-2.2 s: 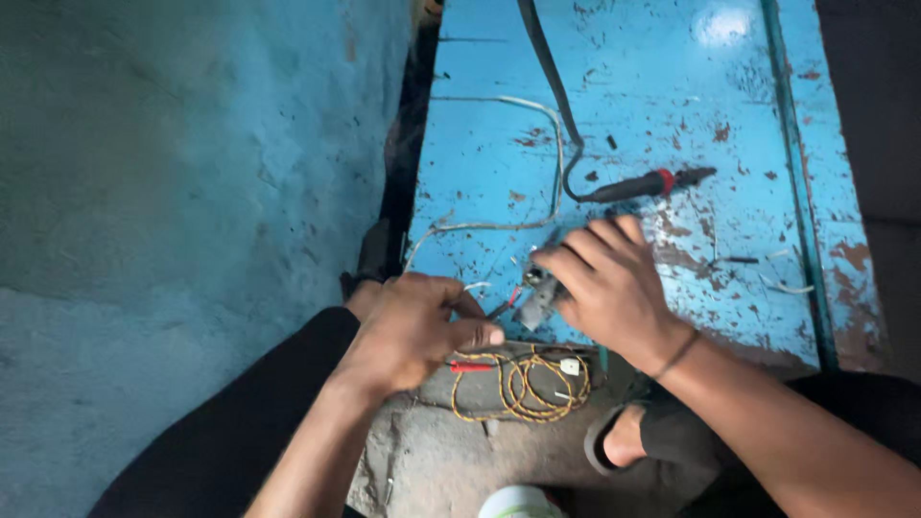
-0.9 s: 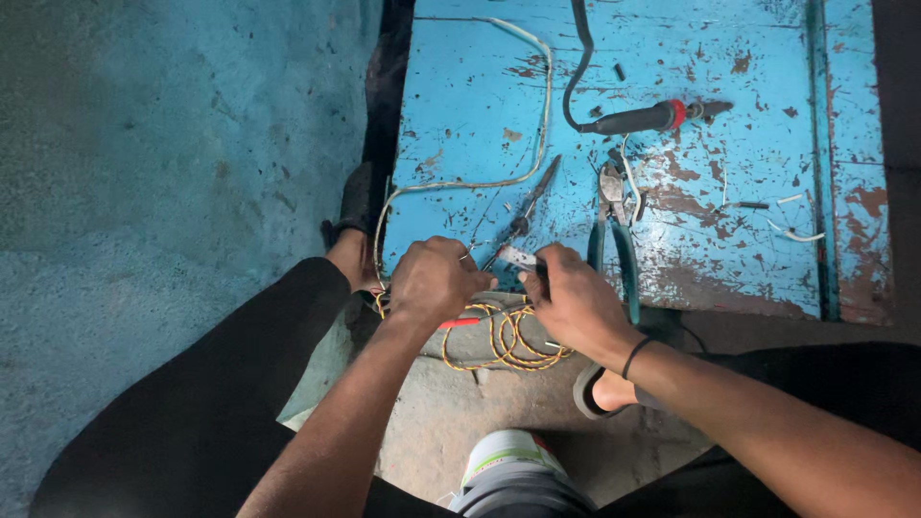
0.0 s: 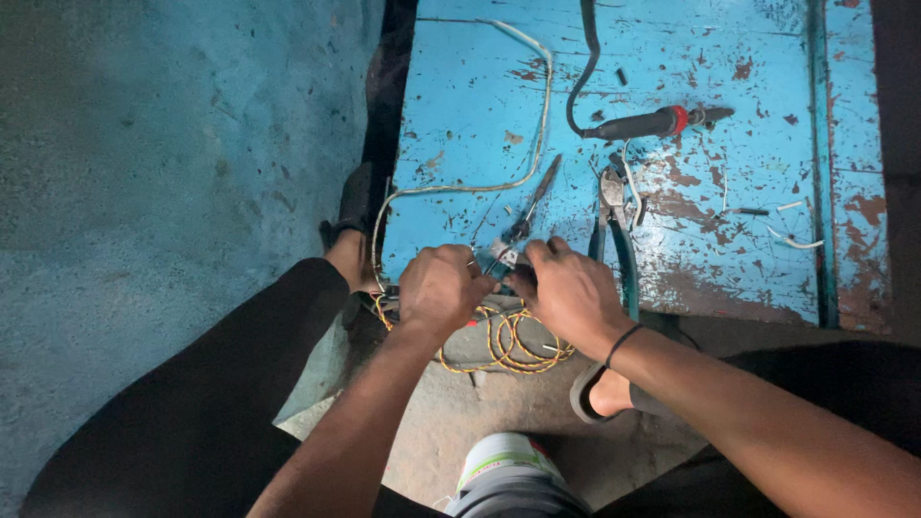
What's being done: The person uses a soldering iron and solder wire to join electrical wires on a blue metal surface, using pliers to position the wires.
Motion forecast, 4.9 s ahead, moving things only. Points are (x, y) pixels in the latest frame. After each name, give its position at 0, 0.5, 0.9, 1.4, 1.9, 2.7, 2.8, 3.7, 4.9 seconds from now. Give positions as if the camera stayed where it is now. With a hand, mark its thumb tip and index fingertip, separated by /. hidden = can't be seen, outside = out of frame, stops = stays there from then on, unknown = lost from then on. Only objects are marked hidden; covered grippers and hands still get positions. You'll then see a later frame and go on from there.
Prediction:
black soldering iron with red collar: (659, 122) (659, 122) (659, 122) (658, 114) (693, 103) (602, 160) (598, 156) (571, 157) (557, 168)
left hand: (492, 283)/(472, 278) (496, 281)/(472, 276) (487, 286)/(463, 279) (493, 285)/(469, 278) (497, 289)/(465, 278) (496, 291)/(463, 279) (494, 291)/(461, 277) (495, 293)/(465, 286) (492, 288)/(454, 272)
right hand: (510, 279)/(534, 261) (655, 153)/(658, 145) (736, 120)/(708, 62) (652, 140)/(653, 113) (662, 137)/(657, 104) (576, 173)/(583, 175) (570, 164)/(588, 174) (541, 163)/(568, 168) (526, 182)/(560, 174)

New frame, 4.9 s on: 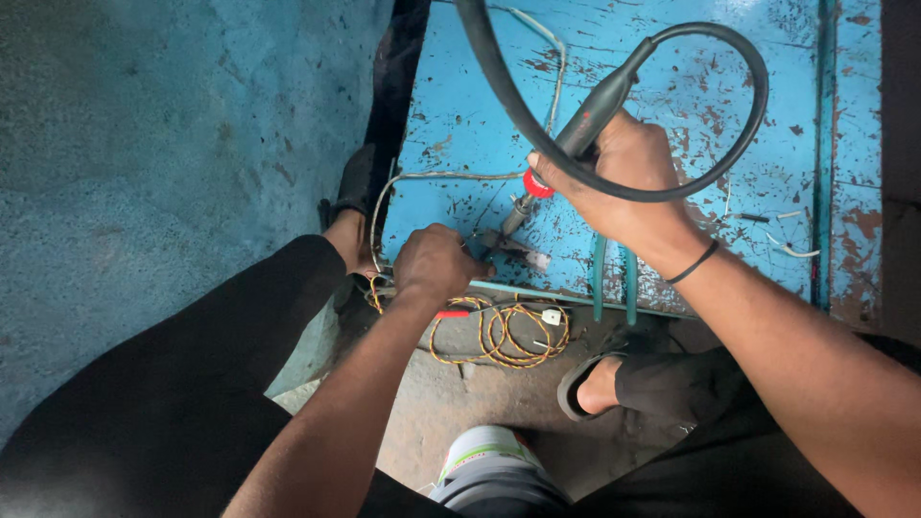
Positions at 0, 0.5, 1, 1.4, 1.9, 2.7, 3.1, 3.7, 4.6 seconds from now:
black soldering iron with red collar: (570, 142) (567, 145) (568, 146) (568, 146) (567, 149) (559, 158) (558, 159) (557, 161) (589, 153)
right hand: (535, 163)/(568, 158) (533, 165)/(565, 157) (526, 171)/(561, 167) (528, 172)/(561, 169) (528, 173)/(560, 168) (524, 178)/(560, 167) (523, 184)/(555, 171) (524, 187)/(555, 170) (551, 172)/(579, 158)

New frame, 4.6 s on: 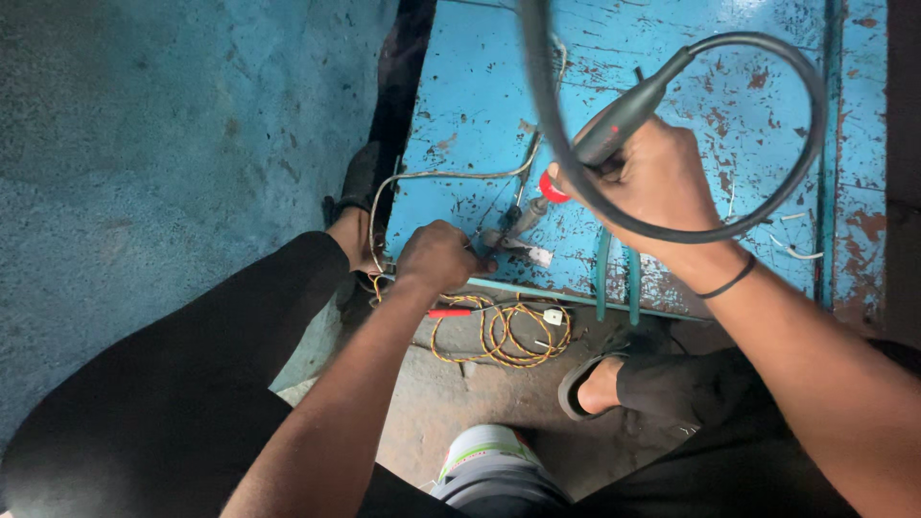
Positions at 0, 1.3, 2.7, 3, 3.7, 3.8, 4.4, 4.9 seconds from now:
black soldering iron with red collar: (593, 148) (685, 93) (679, 96) stops
dark metal scissors: (494, 239) (494, 184) (483, 179) stops
black cable with red plug: (448, 312) (429, 303) stops
left hand: (496, 270)/(465, 261) (470, 200)/(480, 233) (471, 187)/(483, 220) stops
right hand: (555, 168)/(583, 154) (657, 121)/(681, 86) (664, 118)/(682, 81) (664, 120)/(681, 85) (663, 117)/(683, 78) stops

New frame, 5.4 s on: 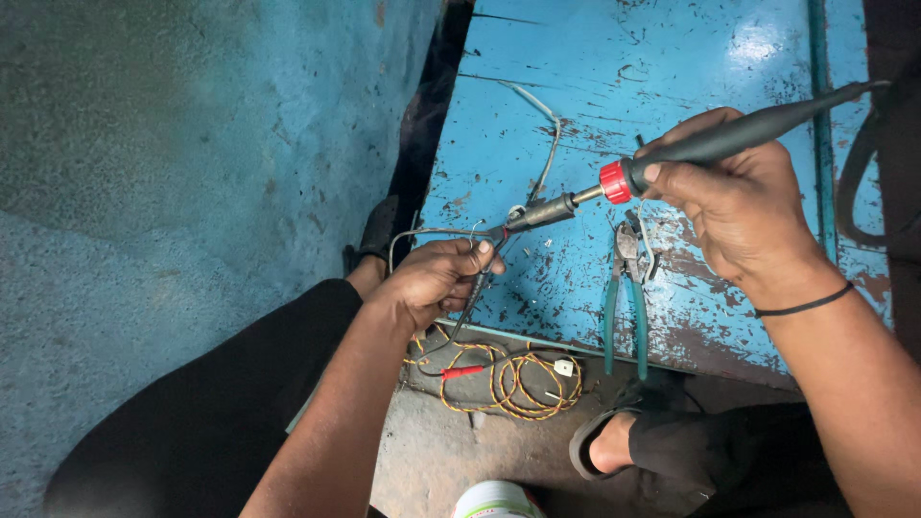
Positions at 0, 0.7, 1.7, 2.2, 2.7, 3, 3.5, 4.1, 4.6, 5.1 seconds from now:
black soldering iron with red collar: (672, 160) (670, 153) (671, 149) (671, 151) (673, 142) (675, 140) stops
right hand: (655, 174)/(670, 152) (664, 151)/(671, 139) (670, 145)/(676, 137) (671, 143)/(670, 141) (676, 139)/(684, 121) (676, 137)/(683, 121) (678, 139)/(686, 121) stops

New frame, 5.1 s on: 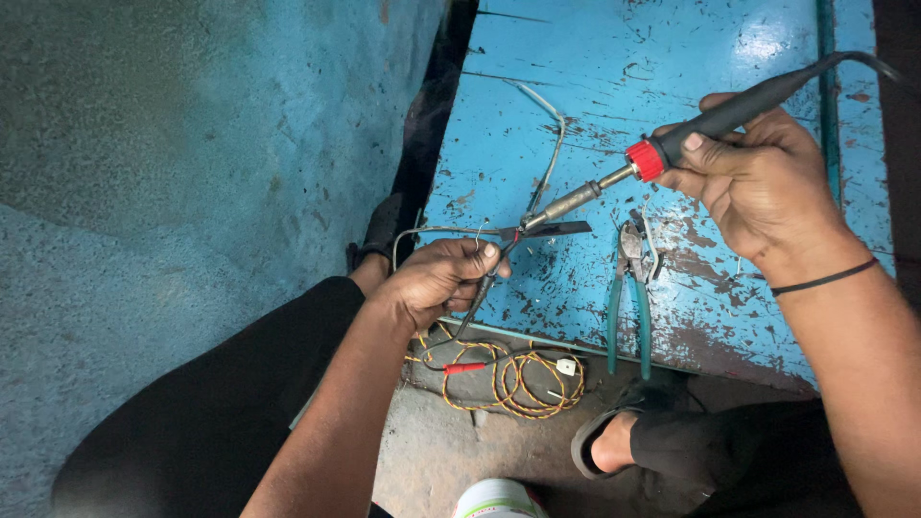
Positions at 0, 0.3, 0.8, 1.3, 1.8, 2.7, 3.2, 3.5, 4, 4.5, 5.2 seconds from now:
black soldering iron with red collar: (685, 137) (680, 139) (679, 139) (679, 139) (678, 135) (676, 133) (676, 130) (675, 125) (670, 122) (667, 122) (674, 119)
right hand: (689, 140)/(690, 123) (683, 141)/(688, 129) (683, 145)/(687, 126) (683, 140)/(688, 128) (687, 137)/(683, 127) (682, 135)/(686, 122) (683, 132)/(687, 114) (684, 127)/(688, 101) (681, 121)/(686, 89) (674, 122)/(682, 87) (682, 119)/(693, 83)

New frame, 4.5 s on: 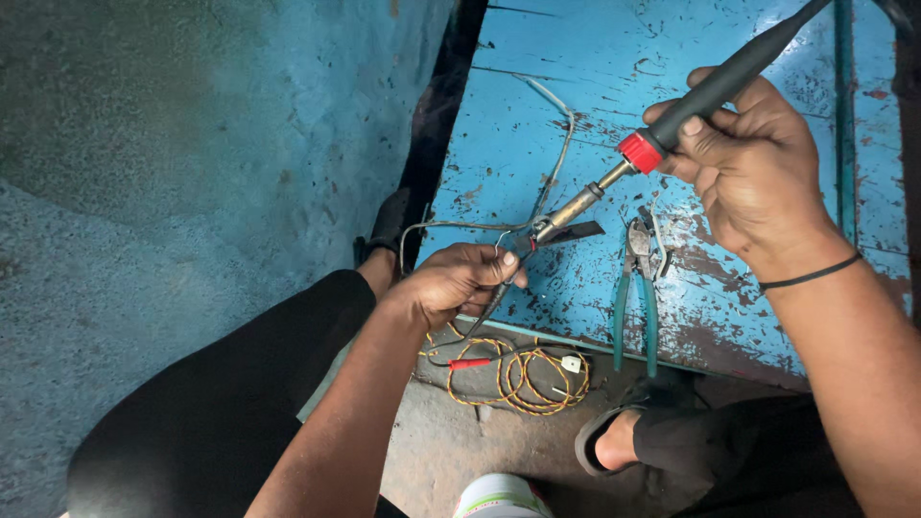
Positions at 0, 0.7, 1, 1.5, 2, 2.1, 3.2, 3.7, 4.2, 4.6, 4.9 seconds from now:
black soldering iron with red collar: (678, 118) (685, 115) (682, 118) (680, 120) (678, 120) (677, 119) (711, 108) (732, 128) (717, 139) (679, 131) (531, 171)
dark metal scissors: (527, 243) (528, 242) (527, 243) (525, 241) (522, 240) (522, 239) (527, 237) (513, 231) (518, 230) (486, 199) (419, 171)
thin silver solder wire: (499, 239) (498, 238) (498, 238) (496, 237) (494, 237) (493, 236) (489, 237) (475, 209) (472, 222) (434, 183) (384, 158)
black cable with red plug: (452, 342) (452, 341) (451, 342) (451, 340) (452, 340) (451, 339) (448, 339) (459, 357) (461, 341) (455, 339) (432, 341)
left hand: (517, 254)/(520, 284) (516, 253)/(520, 283) (516, 254)/(520, 283) (514, 253)/(518, 282) (513, 252)/(519, 280) (513, 251)/(518, 280) (512, 258)/(514, 281) (504, 240)/(497, 259) (495, 259)/(488, 270) (455, 223)/(456, 238) (415, 189)/(425, 226)
right hand: (686, 119)/(694, 83) (694, 116)/(705, 79) (689, 119)/(700, 82) (686, 121)/(702, 84) (682, 124)/(702, 86) (681, 126)/(700, 88) (717, 106)/(738, 74) (720, 156)/(741, 101) (703, 155)/(732, 110) (678, 125)/(706, 109) (532, 170)/(551, 154)

